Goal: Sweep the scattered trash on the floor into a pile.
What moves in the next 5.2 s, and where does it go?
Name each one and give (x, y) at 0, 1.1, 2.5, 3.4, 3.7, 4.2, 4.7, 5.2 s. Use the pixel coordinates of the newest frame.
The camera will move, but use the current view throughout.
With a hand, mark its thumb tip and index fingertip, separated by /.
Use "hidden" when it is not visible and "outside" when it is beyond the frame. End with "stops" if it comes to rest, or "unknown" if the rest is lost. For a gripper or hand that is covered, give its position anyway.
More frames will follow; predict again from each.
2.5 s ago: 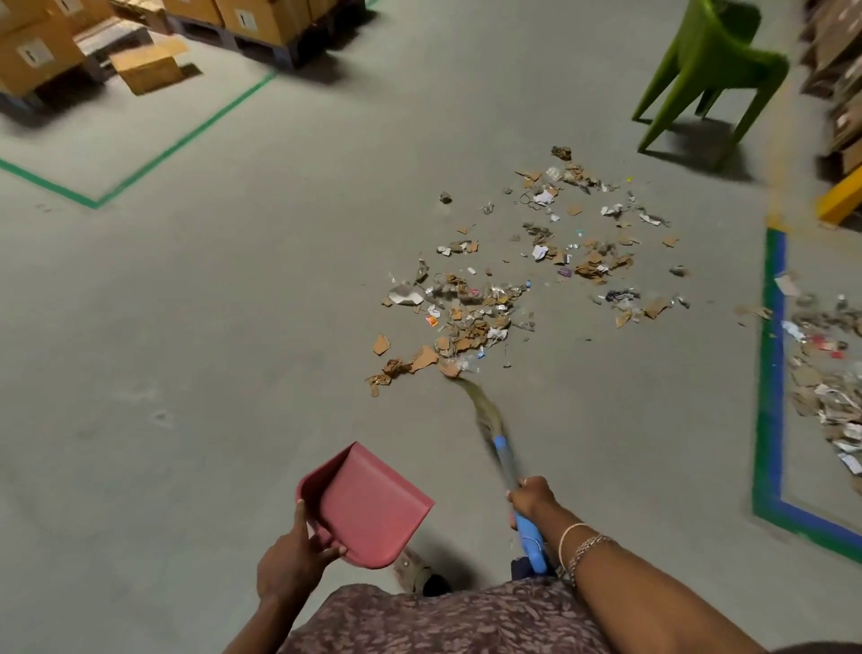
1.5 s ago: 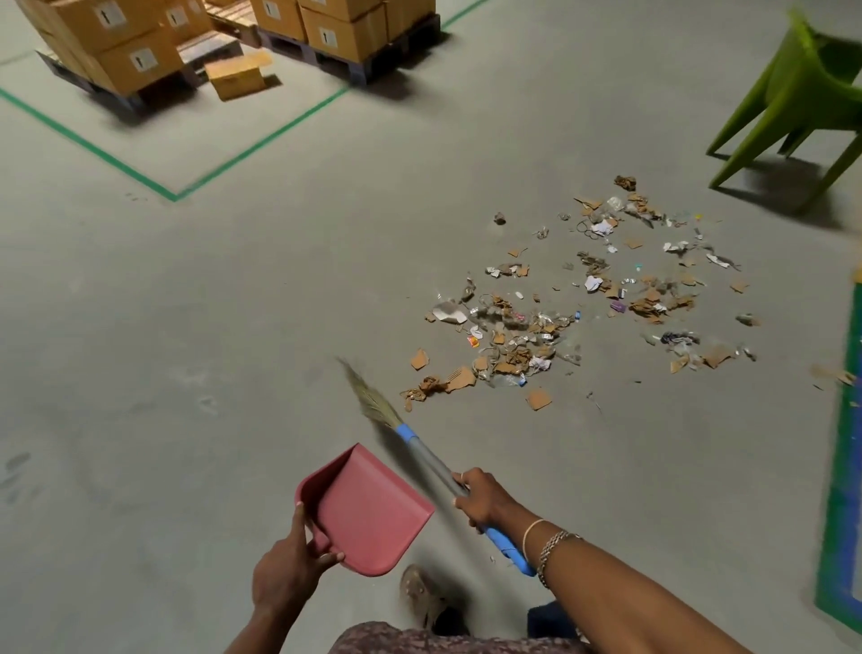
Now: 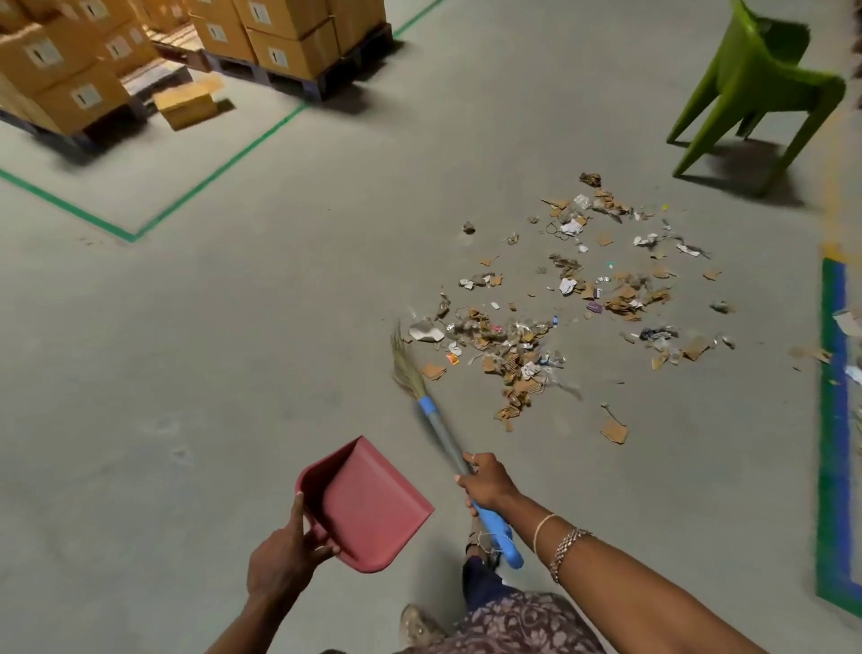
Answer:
red plastic dustpan: (364, 504) (421, 399) (409, 387) (529, 399) (556, 404) (553, 414) (541, 414) (470, 396)
grass broom with blue and grey handle: (444, 436) (590, 426) (555, 461) (711, 457) (760, 473) (696, 501) (797, 477) (634, 401)
cardboard and paper scraps: (566, 299) (580, 273) (538, 276) (635, 278) (658, 283) (669, 286) (665, 283) (637, 271)
left hand: (337, 541)/(295, 491) (394, 419)/(373, 368) (378, 392)/(380, 342) (497, 415)/(487, 357) (524, 413)/(513, 356) (520, 425)/(512, 364) (510, 430)/(497, 368) (443, 416)/(427, 356)
right hand: (461, 480)/(470, 454) (579, 460)/(582, 456) (538, 506)/(558, 498) (700, 489)/(707, 493) (735, 502)/(733, 504) (705, 553)/(713, 549) (757, 500)/(765, 502) (630, 439)/(630, 434)

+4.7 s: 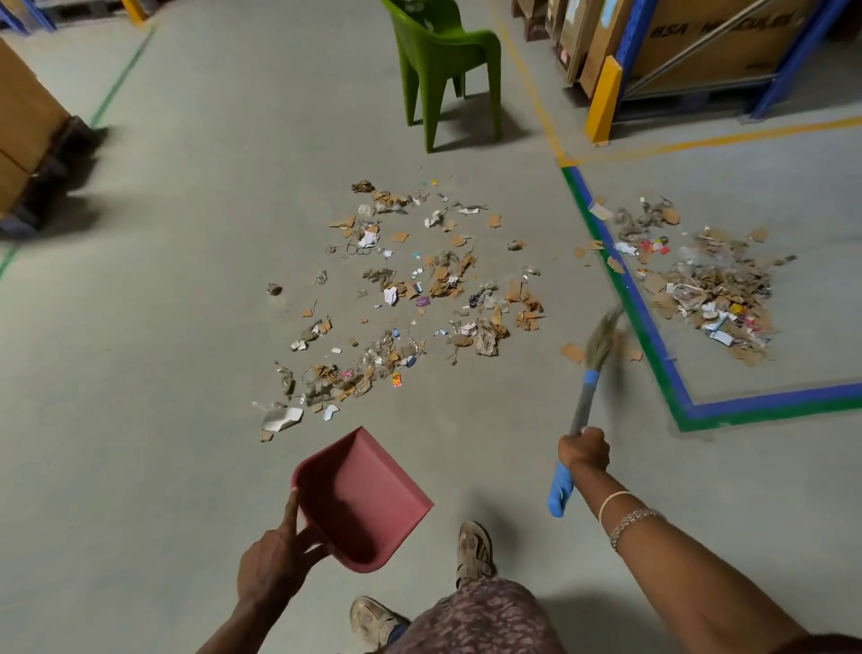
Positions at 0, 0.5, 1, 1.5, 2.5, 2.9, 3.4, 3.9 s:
red plastic dustpan: (360, 499) (281, 531) (132, 589) (90, 593) (151, 489) (197, 464) (236, 441) (234, 431)
grass broom with blue and grey handle: (585, 406) (436, 426) (226, 492) (221, 472) (263, 444) (348, 408) (450, 365) (398, 370)
cardboard and paper scraps: (411, 297) (374, 306) (281, 318) (253, 325) (297, 290) (326, 282) (360, 274) (357, 278)
left hand: (333, 543)/(291, 485) (259, 578)/(208, 524) (108, 641)/(54, 609) (61, 647)/(17, 611) (121, 531)/(87, 490) (172, 501)/(135, 461) (206, 473)/(175, 427) (203, 466)/(171, 419)
right hand: (568, 446)/(577, 440) (447, 468)/(449, 458) (245, 528)/(262, 506) (235, 506)/(240, 499) (269, 478)/(281, 462) unknown

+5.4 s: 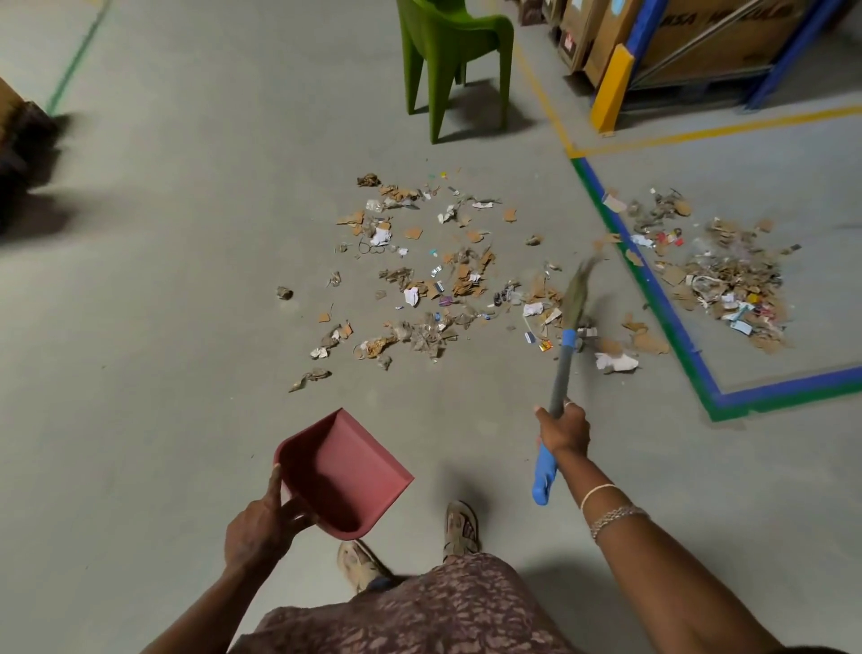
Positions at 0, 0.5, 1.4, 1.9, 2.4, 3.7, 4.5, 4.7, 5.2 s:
red plastic dustpan: (342, 475) (256, 475) (144, 438) (180, 398) (250, 378) (322, 337) (172, 338) (160, 346) (134, 359)
grass broom with blue and grey handle: (562, 375) (394, 380) (327, 377) (383, 363) (361, 371) (457, 311) (283, 303) (285, 296) (289, 277)
cardboard and paper scraps: (458, 290) (407, 286) (345, 271) (354, 257) (398, 248) (465, 229) (363, 218) (352, 216) (326, 208)
left hand: (317, 511)/(272, 459) (231, 516)/(186, 474) (115, 477)/(78, 439) (152, 429)/(120, 390) (223, 406)/(198, 363) (298, 360)/(271, 314) (152, 364)/(117, 334) (140, 371)/(106, 342) (119, 384)/(81, 362)
right hand: (536, 408)/(550, 412) (407, 440)/(415, 408) (326, 417)/(332, 413) (366, 398)/(374, 395) (373, 405)/(384, 388) (455, 347)/(467, 333) (289, 327)/(300, 324) unknown

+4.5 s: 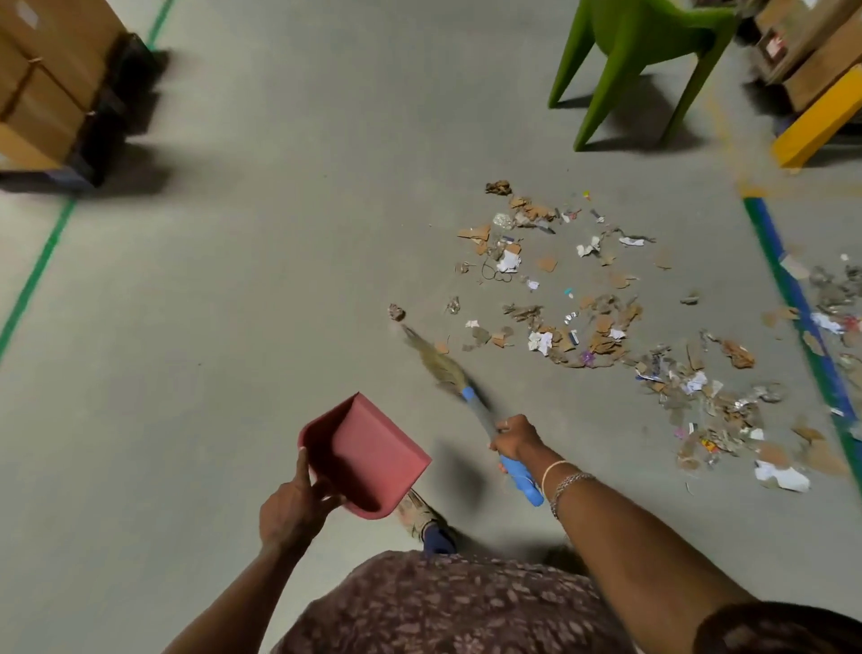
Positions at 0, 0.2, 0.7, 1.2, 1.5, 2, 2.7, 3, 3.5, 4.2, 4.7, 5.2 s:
red plastic dustpan: (362, 456) (340, 455) (304, 461) (281, 493) (285, 484) (306, 438) (290, 378) (305, 344) (355, 290) (328, 212) (329, 205) (342, 199)
grass broom with blue and grey handle: (481, 413) (487, 406) (502, 388) (360, 443) (405, 445) (513, 388) (387, 343) (468, 351) (605, 364) (419, 226) (507, 264) (503, 253)
cardboard and paper scraps: (613, 330) (602, 326) (573, 314) (566, 320) (576, 324) (594, 323) (582, 287) (598, 283) (620, 277) (569, 211) (575, 223) (585, 219)
left hand: (341, 494)/(300, 444) (320, 492)/(280, 443) (290, 498)/(246, 459) (270, 535)/(223, 502) (275, 525)/(226, 492) (290, 475)/(245, 431) (270, 413)/(225, 370) (283, 373)/(245, 327) (328, 310)/(306, 259) (303, 225)/(289, 181) (303, 216)/(294, 175) (318, 207)/(311, 166)

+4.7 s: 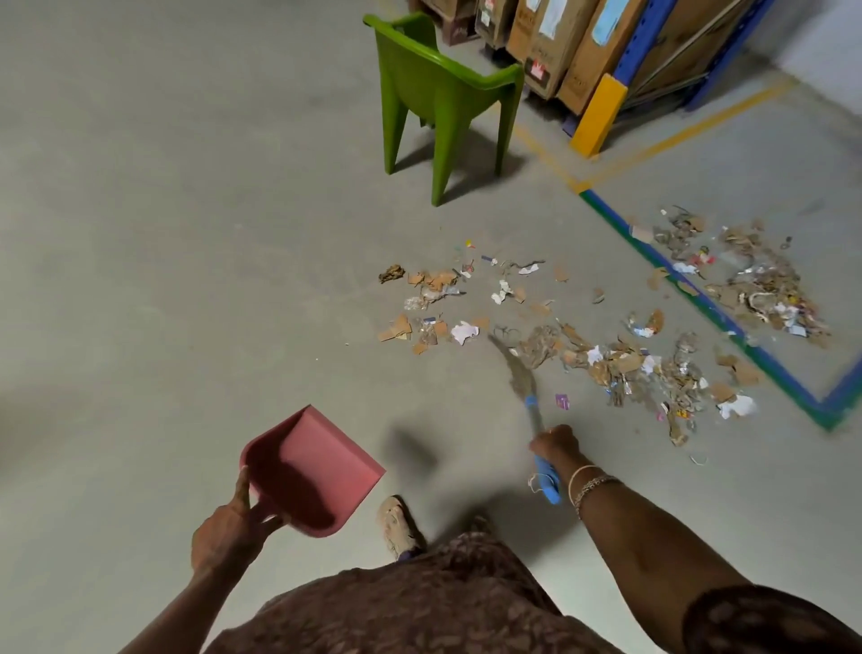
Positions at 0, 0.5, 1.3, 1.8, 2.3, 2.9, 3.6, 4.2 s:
red plastic dustpan: (310, 471) (323, 454) (313, 417) (378, 378) (388, 356) (379, 345) (406, 320) (440, 298)
grass broom with blue and grey handle: (533, 415) (522, 405) (405, 377) (532, 340) (583, 332) (458, 282) (538, 276) (597, 291)
cardboard and paper scraps: (579, 348) (587, 341) (568, 297) (606, 303) (646, 298) (636, 279) (641, 284) (677, 288)
left hand: (289, 511)/(240, 461) (302, 487)/(258, 437) (300, 457)/(240, 412) (362, 412)/(317, 366) (373, 383)/(331, 338) (373, 374)/(323, 338) (393, 344)/(353, 301) (424, 314)/(394, 269)
right hand: (530, 447)/(545, 447) (506, 431)/(513, 435) (418, 407)/(416, 408) (531, 372)/(530, 374) (557, 358)/(565, 356) (469, 316)/(465, 305) (530, 302)/(536, 300) (584, 321)/(587, 316)

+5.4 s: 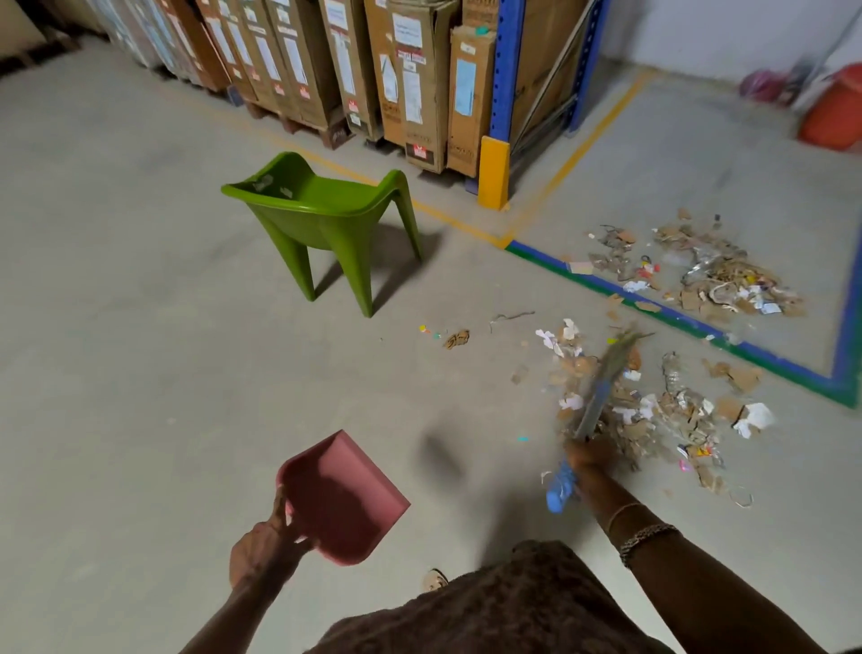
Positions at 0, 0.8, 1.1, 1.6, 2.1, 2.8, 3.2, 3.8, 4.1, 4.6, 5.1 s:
red plastic dustpan: (341, 498) (370, 429) (391, 404) (416, 400) (434, 378) (463, 341) (477, 325) (483, 346) (478, 357) (491, 419) (503, 482)
grass broom with blue and grey handle: hidden (441, 354) (451, 326) (571, 318) (557, 286) (604, 281) (600, 283) (590, 328) (647, 317) (620, 389) (598, 458)
cardboard and paper scraps: hidden (644, 339) (630, 331) (648, 334) (656, 319) (650, 324) (664, 309) (664, 329) (663, 342) (700, 373) (723, 402)
left hand: (322, 534)/(280, 482) (357, 461)/(309, 423) (383, 437)/(332, 406) (409, 424)/(367, 408) (426, 402)/(395, 394) (459, 359)/(424, 347) (464, 344)/(427, 312) (471, 370)/(429, 338) (466, 383)/(423, 349) (481, 454)/(428, 416) (497, 529)/(436, 484)

